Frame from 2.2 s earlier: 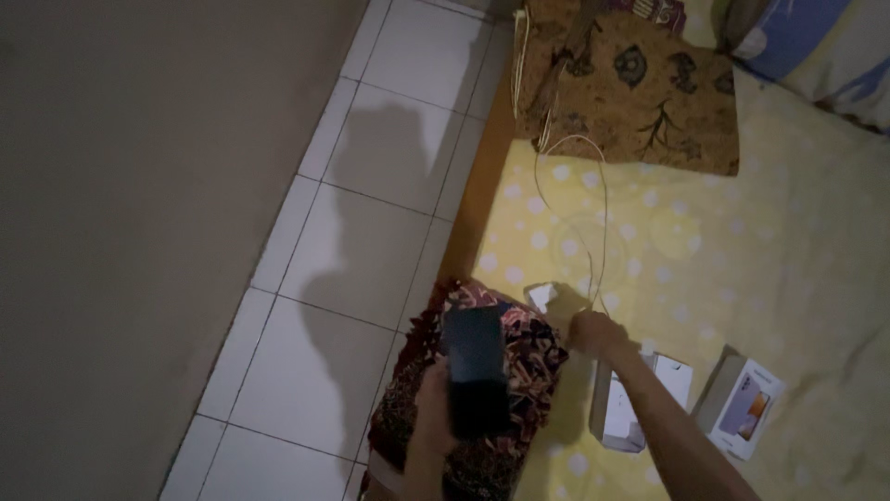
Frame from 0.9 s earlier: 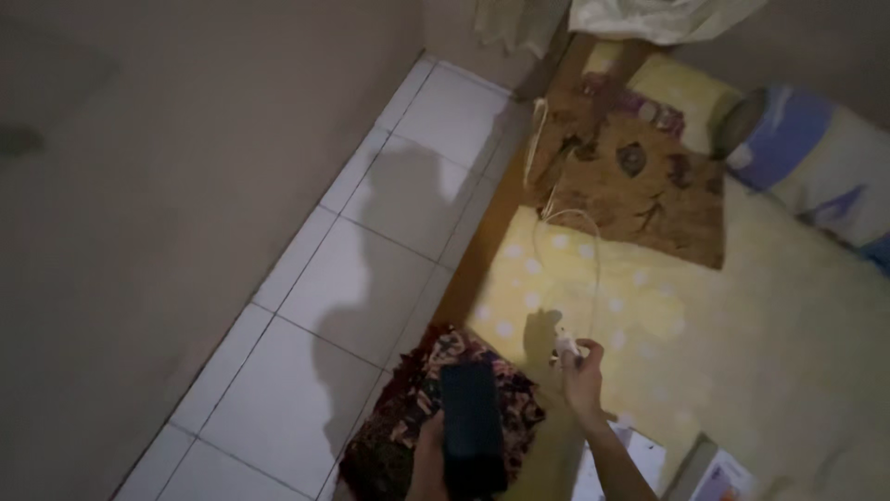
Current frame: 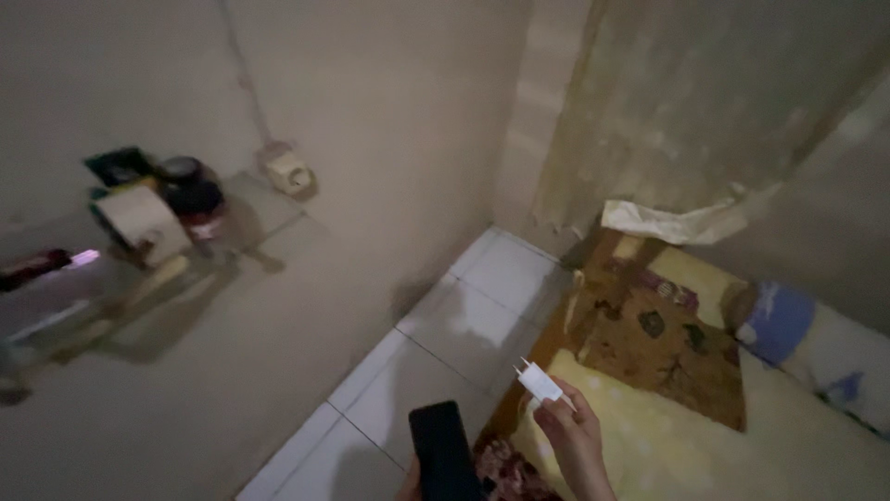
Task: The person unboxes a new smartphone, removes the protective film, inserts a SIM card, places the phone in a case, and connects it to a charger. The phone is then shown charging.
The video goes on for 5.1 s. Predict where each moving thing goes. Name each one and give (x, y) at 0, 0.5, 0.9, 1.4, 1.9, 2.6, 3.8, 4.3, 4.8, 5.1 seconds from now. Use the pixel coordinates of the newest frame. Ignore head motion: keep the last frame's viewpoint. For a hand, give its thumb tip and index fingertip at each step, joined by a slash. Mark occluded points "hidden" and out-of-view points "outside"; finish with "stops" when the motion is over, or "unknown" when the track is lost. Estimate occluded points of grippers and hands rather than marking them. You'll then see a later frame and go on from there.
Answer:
black smartphone: (445, 454) (376, 400) (341, 372) (342, 353) (332, 324) (321, 316) (323, 325) (324, 328) (330, 331) (333, 334)
white charger adapter: (540, 384) (444, 298) (429, 263) (407, 246) (357, 226) (310, 226) (294, 223) stops
white charging cable: (566, 387) (501, 389) (406, 359) (399, 348) (345, 252) (306, 260) (296, 271) (294, 270) (293, 276) (291, 280)
left hand: (430, 419)/(458, 421) (357, 378)/(391, 376) (308, 368)/(356, 362) (312, 338)/(354, 334) (303, 320)/(345, 309) (289, 319)/(328, 301) (287, 329)/(325, 309) (290, 332)/(326, 312) (294, 334)/(330, 315) (299, 337)/(336, 318)
right hand: (552, 398)/(550, 381) (450, 311)/(459, 295) (432, 281)/(445, 269) (409, 253)/(417, 242) (360, 231)/(369, 225) (318, 233)/(324, 226) (296, 232)/(310, 220) (298, 223)/(311, 216) (295, 224)/(311, 218) (289, 223)/(303, 218)

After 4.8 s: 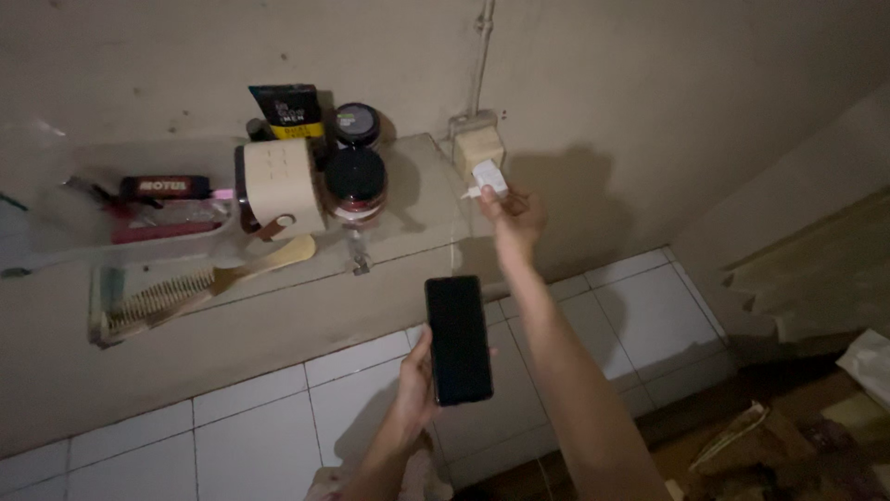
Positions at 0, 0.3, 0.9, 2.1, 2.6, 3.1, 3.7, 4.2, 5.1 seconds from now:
black smartphone: (459, 340) (461, 346) (478, 350) (616, 499) outside outside outside outside outside
white charger adapter: (488, 178) (485, 181) (499, 207) stops
white charging cable: (453, 248) (449, 252) (459, 257) outside outside outside outside outside outside
left hand: (423, 324)/(468, 317) (426, 331)/(472, 325) (446, 332)/(487, 329) (615, 463)/(639, 500) (628, 484)/outside (626, 486)/outside outside outside outside
right hand: (488, 188)/(507, 184) (482, 184)/(498, 180) (552, 218)/(538, 203) outside outside outside outside outside outside

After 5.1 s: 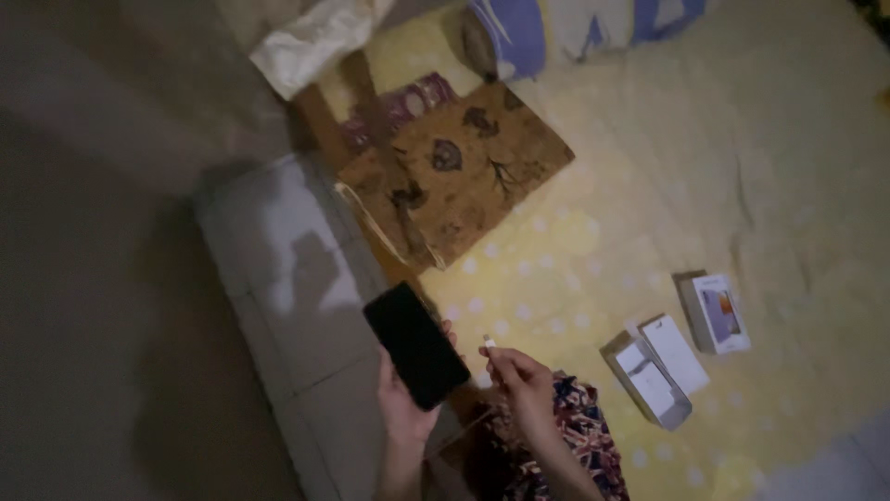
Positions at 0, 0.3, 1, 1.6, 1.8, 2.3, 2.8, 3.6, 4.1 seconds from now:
black smartphone: (416, 345) (347, 355) (227, 425) (205, 441) (192, 454) (196, 463) (217, 457) (215, 468) (206, 481)
white charging cable: (489, 347) (427, 373) (340, 418) (329, 432) (317, 445) (314, 459) (322, 459) (321, 469) (324, 467)
left hand: (383, 346)/(424, 319) (301, 362)/(350, 320) (156, 439)/(222, 374) (137, 461)/(201, 397) (118, 479)/(190, 405) (123, 486)/(199, 415) (141, 475)/(233, 410) (139, 480)/(234, 421) (130, 497)/(223, 430)
right hand: (497, 354)/(487, 356) (438, 384)/(431, 388) (352, 425)/(342, 429) (341, 442)/(332, 448) (328, 457)/(320, 463) (320, 471)/(312, 476) (329, 469)/(320, 478) stops

